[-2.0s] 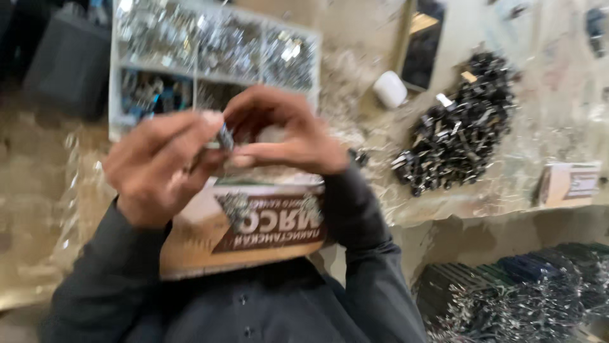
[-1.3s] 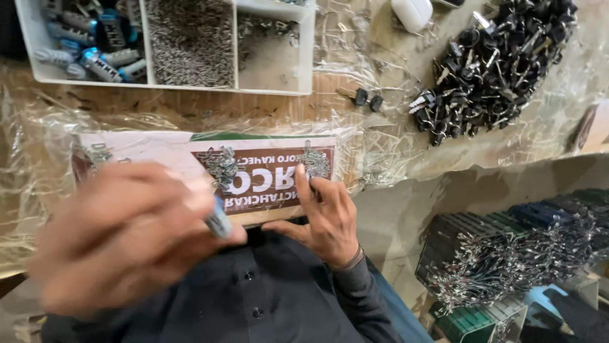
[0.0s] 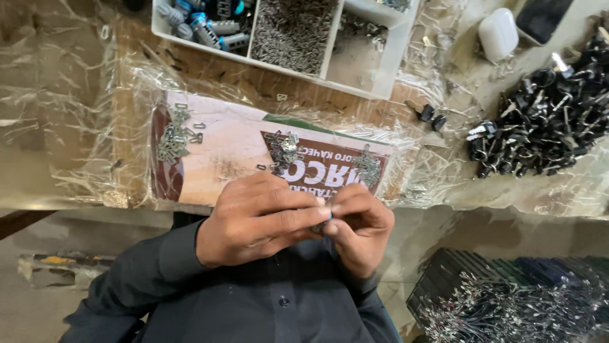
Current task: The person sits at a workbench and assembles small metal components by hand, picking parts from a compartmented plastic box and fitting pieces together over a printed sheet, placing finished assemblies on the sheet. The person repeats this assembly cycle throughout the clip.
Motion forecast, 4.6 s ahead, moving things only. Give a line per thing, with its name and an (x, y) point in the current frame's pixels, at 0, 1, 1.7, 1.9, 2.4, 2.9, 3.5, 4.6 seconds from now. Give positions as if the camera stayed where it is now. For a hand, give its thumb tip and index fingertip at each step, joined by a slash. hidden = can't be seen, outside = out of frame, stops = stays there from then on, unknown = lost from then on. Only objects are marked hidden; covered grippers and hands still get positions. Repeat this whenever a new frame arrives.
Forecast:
silver lock cylinder with blue cap: (323, 219) (295, 206) (297, 201) (286, 202) (254, 187) (288, 197) (287, 193) (121, 169)
left hand: (311, 234)/(322, 213) (297, 225)/(290, 192) (288, 212)/(289, 188) (281, 216)/(278, 190) (260, 203)/(240, 168) (288, 213)/(282, 182) (279, 207)/(281, 185) (142, 176)/(92, 157)
right hand: (330, 227)/(339, 215) (327, 189)/(335, 183) (306, 205)/(313, 194) (304, 205)/(315, 192) (283, 217)/(280, 203) (312, 200)/(330, 202) (292, 208)/(294, 199) (188, 203)/(203, 140)

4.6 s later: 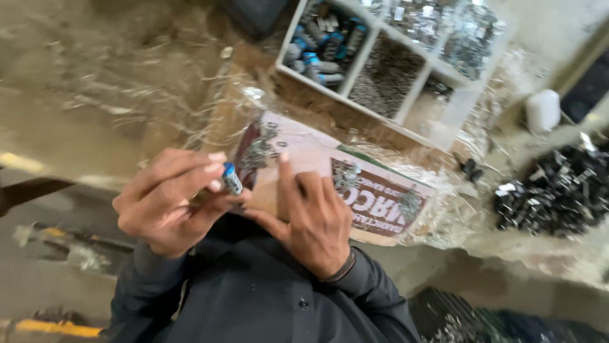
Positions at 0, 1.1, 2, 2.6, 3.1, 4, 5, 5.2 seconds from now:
silver lock cylinder with blue cap: (231, 179) (339, 220) (312, 202) (350, 227) (343, 223) (261, 197) (340, 224) (343, 223)
left hand: (242, 187)/(215, 167) (333, 231)/(344, 208) (312, 214)/(304, 187) (345, 243)/(351, 214) (339, 236)/(348, 213) (270, 212)/(248, 179) (336, 240)/(341, 209) (337, 240)/(345, 212)
right hand: (256, 212)/(286, 162) (350, 224)/(354, 221) (304, 232)/(318, 211) (357, 232)/(374, 235) (346, 234)/(351, 228) (301, 242)/(293, 224) (351, 232)/(369, 235) (351, 231)/(370, 243)

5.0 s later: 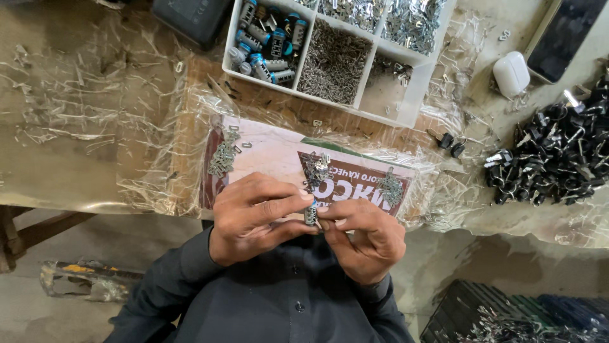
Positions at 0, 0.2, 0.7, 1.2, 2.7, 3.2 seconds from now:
silver lock cylinder with blue cap: (311, 212) (313, 211) (317, 215) (318, 202) (331, 208) (336, 194)
left hand: (310, 229)/(306, 196) (311, 229)/(309, 198) (309, 228)/(317, 204) (304, 215)/(323, 197) (328, 225)/(341, 208) (320, 200)/(331, 186)
right hand: (327, 220)/(343, 220) (325, 218)/(343, 227) (332, 217)/(345, 218) (331, 211)/(341, 215) (332, 220)/(339, 204) (448, 150)/(455, 143)

